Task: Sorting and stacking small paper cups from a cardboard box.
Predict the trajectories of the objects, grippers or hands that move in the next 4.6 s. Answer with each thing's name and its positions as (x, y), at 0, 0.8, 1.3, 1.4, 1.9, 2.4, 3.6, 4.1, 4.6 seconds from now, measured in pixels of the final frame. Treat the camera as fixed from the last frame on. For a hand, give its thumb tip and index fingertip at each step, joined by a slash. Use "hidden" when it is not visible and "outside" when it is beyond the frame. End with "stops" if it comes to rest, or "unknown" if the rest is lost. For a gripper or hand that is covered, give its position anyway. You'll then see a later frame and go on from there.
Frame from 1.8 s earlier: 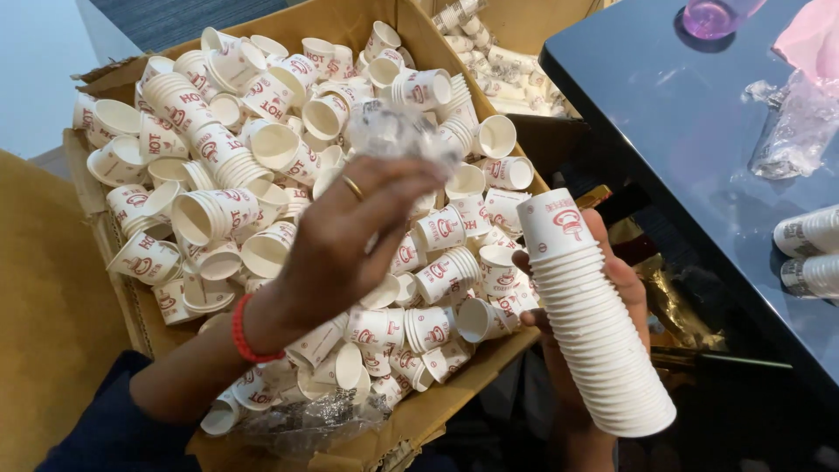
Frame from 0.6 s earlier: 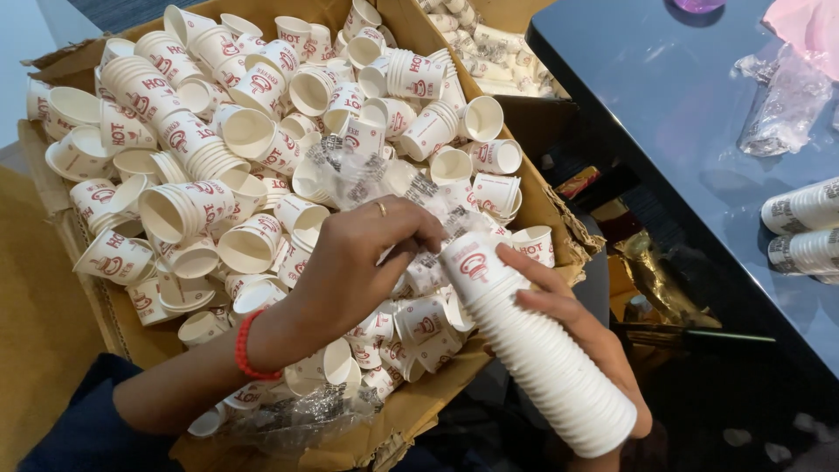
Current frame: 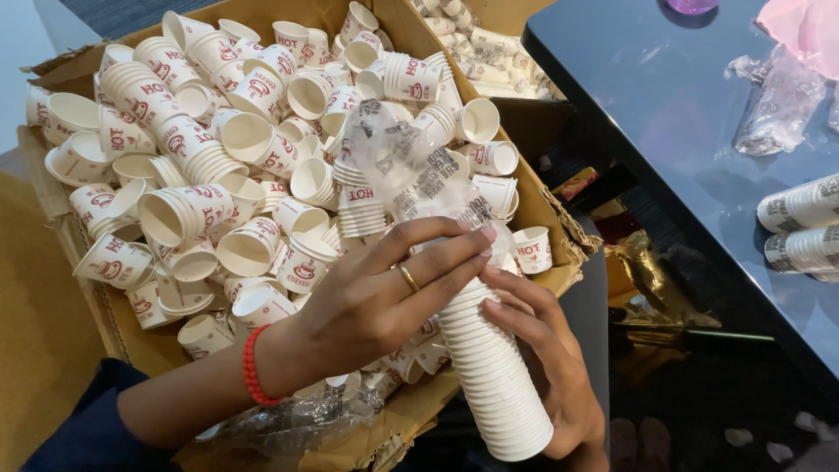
tall stack of white paper cups: (485, 347) (494, 314) (488, 293) (483, 271) (476, 258) (479, 301) (462, 335) (388, 236) (607, 376)
clear printed plastic sleeve: (419, 184) (447, 189) (476, 238) (480, 253) (480, 273) (508, 318) (462, 335) (394, 245) (607, 376)
left hand: (447, 286)/(477, 242) (481, 334)/(524, 318) (490, 375)/(531, 358) (498, 389)/(535, 371) (508, 423)/(541, 403) (495, 426)/(539, 438) (487, 358)/(522, 393) (377, 200)/(380, 195) (598, 287)/(594, 267)
right hand: (479, 407)/(483, 307) (487, 368)/(528, 293) (492, 333)/(540, 319) (499, 331)/(545, 329) (502, 315)/(546, 309) (557, 329)/(567, 305) (453, 368)/(505, 355) (439, 383)/(484, 303) (750, 453)/(696, 347)

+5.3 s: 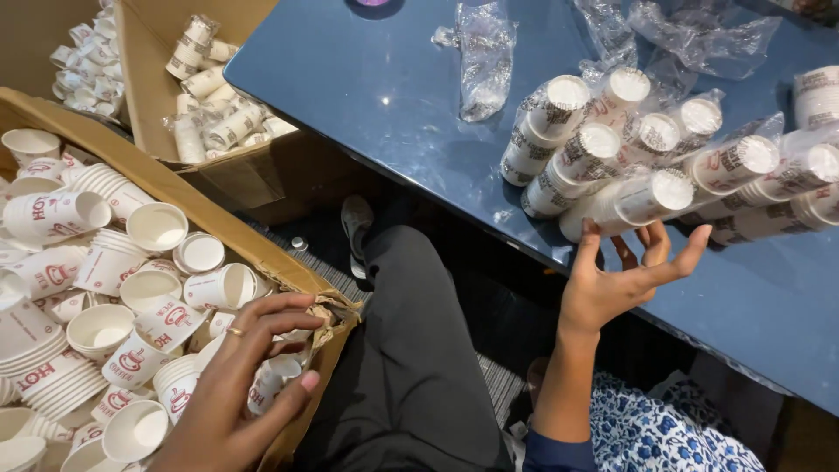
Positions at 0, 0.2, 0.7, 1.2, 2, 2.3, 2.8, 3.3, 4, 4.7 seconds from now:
clear printed plastic sleeve: (484, 60) (484, 60) (484, 60) (330, 66) outside stops
stack of white paper cups with red print: hidden hidden (191, 373) (191, 373) (191, 373) (179, 376) (208, 365) (131, 370) (161, 392) (180, 388)
left hand: (314, 375)/(319, 326) (259, 390)/(258, 342) (217, 456)/(231, 399) outside/(233, 429) outside/(215, 447) (157, 440)/(155, 415) (175, 429)/(119, 377) (129, 411)/(77, 354) (169, 431)/(113, 367) (183, 426)/(142, 369)
right hand: (588, 228)/(701, 235) (584, 227)/(680, 252) (431, 161)/(424, 132) (359, 162)/(358, 121) (187, 355)/(143, 336) (182, 403)/(127, 372) (231, 385)/(237, 361) (254, 343)/(251, 327) (258, 402)/(268, 378) (230, 369)/(238, 322)

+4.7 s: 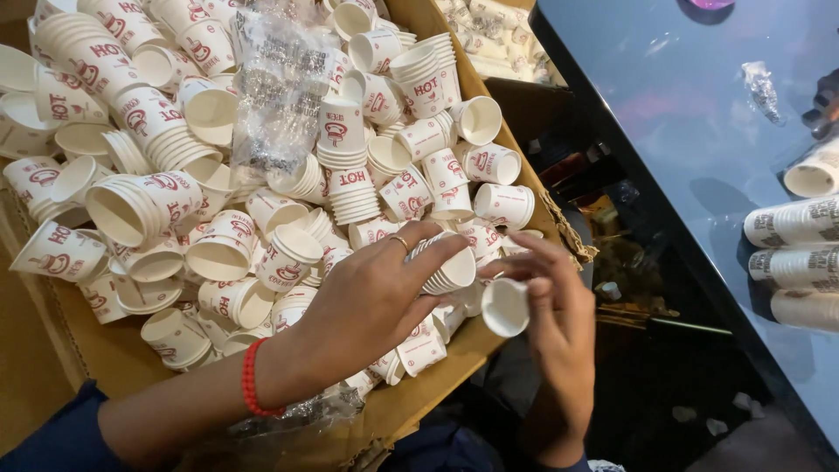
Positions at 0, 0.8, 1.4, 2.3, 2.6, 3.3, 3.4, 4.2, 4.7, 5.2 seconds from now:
stack of white paper cups with red print: (442, 265) (473, 292) (453, 278) (447, 286) (452, 297) (467, 301) (464, 303) (472, 304) (348, 416) (333, 450)
small white paper cup: (506, 305) (493, 288) hidden hidden hidden hidden hidden hidden hidden hidden
short stack of paper cups: hidden hidden hidden (524, 269) (490, 278) (487, 299) (482, 300) hidden hidden hidden
short stack of paper cups: hidden hidden hidden hidden hidden hidden hidden hidden (389, 379) (351, 442)
left hand: (446, 300)/(462, 235) (456, 312)/(524, 276) (433, 307)/(473, 253) (439, 320)/(467, 243) (453, 335)/(484, 227) (441, 334)/(495, 272) (437, 333)/(490, 272) (443, 340)/(499, 277) (364, 451)/(328, 394) outside/(275, 451)
right hand: (536, 275)/(514, 235) (475, 285)/(468, 230) (511, 301)/(509, 242) (527, 279)/(537, 253) (486, 295)/(493, 280) (444, 173)/(438, 139) (426, 178)/(419, 136) (438, 195)/(432, 161) (401, 409)/(394, 392) (372, 465)/(352, 458)

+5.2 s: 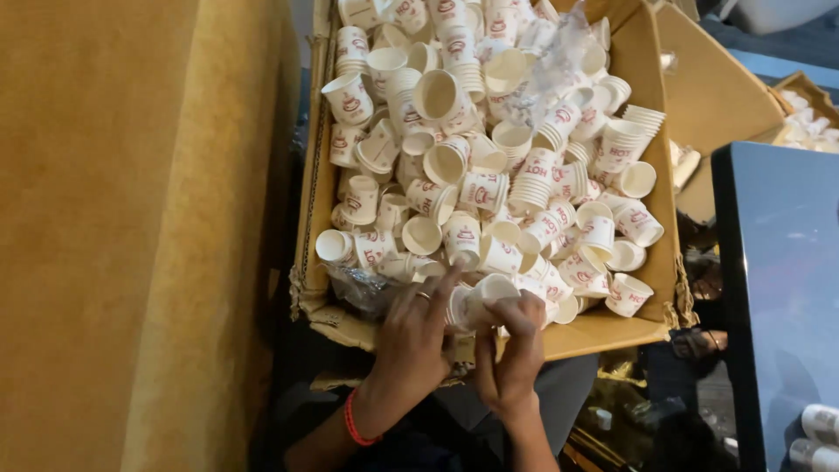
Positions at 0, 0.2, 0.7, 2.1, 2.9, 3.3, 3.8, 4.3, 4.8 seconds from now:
stack of white paper cups with red print: (459, 307) (462, 308) (438, 304) (330, 294) (346, 283) (384, 278) (435, 289) (452, 300) (460, 298)
short stack of paper cups: (493, 298) (470, 306) (440, 296) hidden hidden hidden hidden hidden hidden
short stack of paper cups: hidden hidden (408, 261) (408, 261) (408, 261) (421, 283) (494, 294) (470, 298) (476, 293)
left hand: (459, 331)/(457, 262) (454, 329)/(460, 269) (457, 327)/(426, 273) (369, 303)/(298, 264) (382, 289)/(314, 252) (402, 290)/(361, 246) (436, 306)/(444, 245) (438, 312)/(462, 258) (451, 320)/(454, 271)
right hand: (489, 328)/(497, 303) (453, 335)/(464, 308) (483, 305)/(477, 289) (391, 398)/(386, 379) (424, 304)/(415, 263) (422, 309)/(427, 282) (507, 319)/(514, 304) (478, 328)/(481, 312) (558, 295)/(552, 275)

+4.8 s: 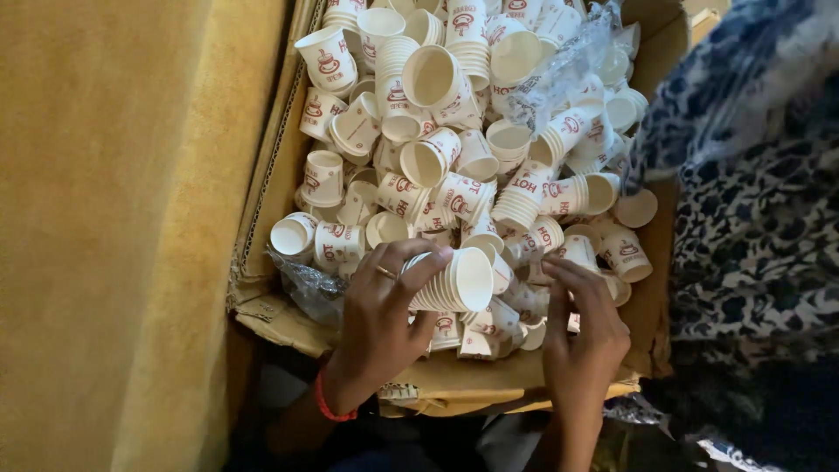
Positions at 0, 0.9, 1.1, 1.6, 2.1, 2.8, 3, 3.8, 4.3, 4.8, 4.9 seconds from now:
stack of white paper cups with red print: (446, 281) (471, 312) (481, 327) (534, 336) (546, 171) (562, 331) (560, 328) (571, 343) (555, 219) (546, 291) (538, 292)
large cardboard box of paper cups: (461, 181) (461, 181) (461, 181) (513, 181) (493, 178) (491, 177) (511, 185) (510, 197) (555, 176) stops
left hand: (434, 301)/(442, 251) (437, 313)/(475, 276) (447, 321)/(479, 288) (492, 339)/(547, 300) (504, 198)/(535, 155) (511, 342)/(563, 294) (508, 335)/(566, 293) (513, 358)/(569, 308) (532, 251)/(554, 187) (513, 280)/(546, 248) (508, 289)/(541, 252)
right hand: (558, 287)/(555, 264) (539, 301)/(517, 301) (545, 333)/(533, 318) (526, 418)/(575, 377) (563, 258)/(564, 252) (534, 389)/(525, 368) (534, 391)/(531, 372) (502, 420)/(503, 397) (668, 304)/(696, 273) (689, 269)/(710, 232) (695, 301)/(704, 271)

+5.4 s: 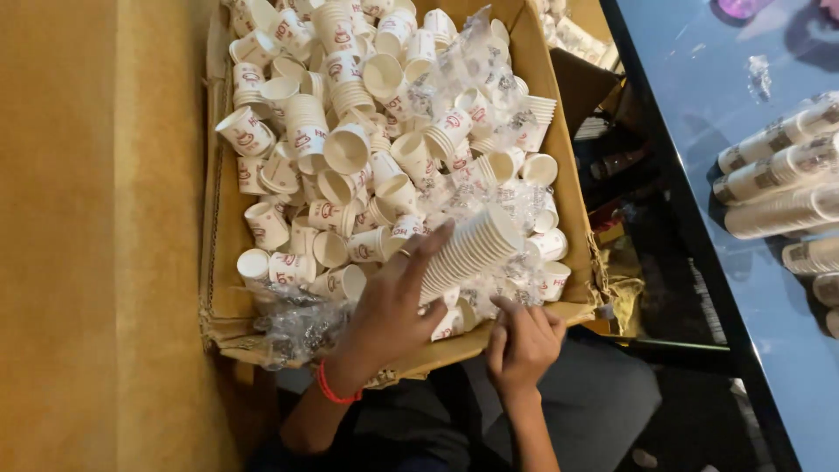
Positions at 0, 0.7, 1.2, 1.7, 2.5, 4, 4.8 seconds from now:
stack of white paper cups with red print: (465, 256) (453, 259) (447, 245) (446, 246) (407, 239) (420, 251) (541, 295)
large cardboard box of paper cups: (393, 170) (387, 170) (391, 168) (387, 134) stops
left hand: (443, 300)/(446, 221) (423, 302)/(438, 223) (428, 288)/(433, 209) (448, 272)/(442, 222) (426, 253)/(407, 186) (424, 223)/(442, 182) (493, 226)/(513, 188)
right hand: (496, 316)/(494, 295) (481, 331)/(477, 313) (495, 324)/(491, 309) (490, 216)/(491, 185) (486, 200)/(489, 179) (469, 216)/(458, 192) (544, 283)/(543, 259)

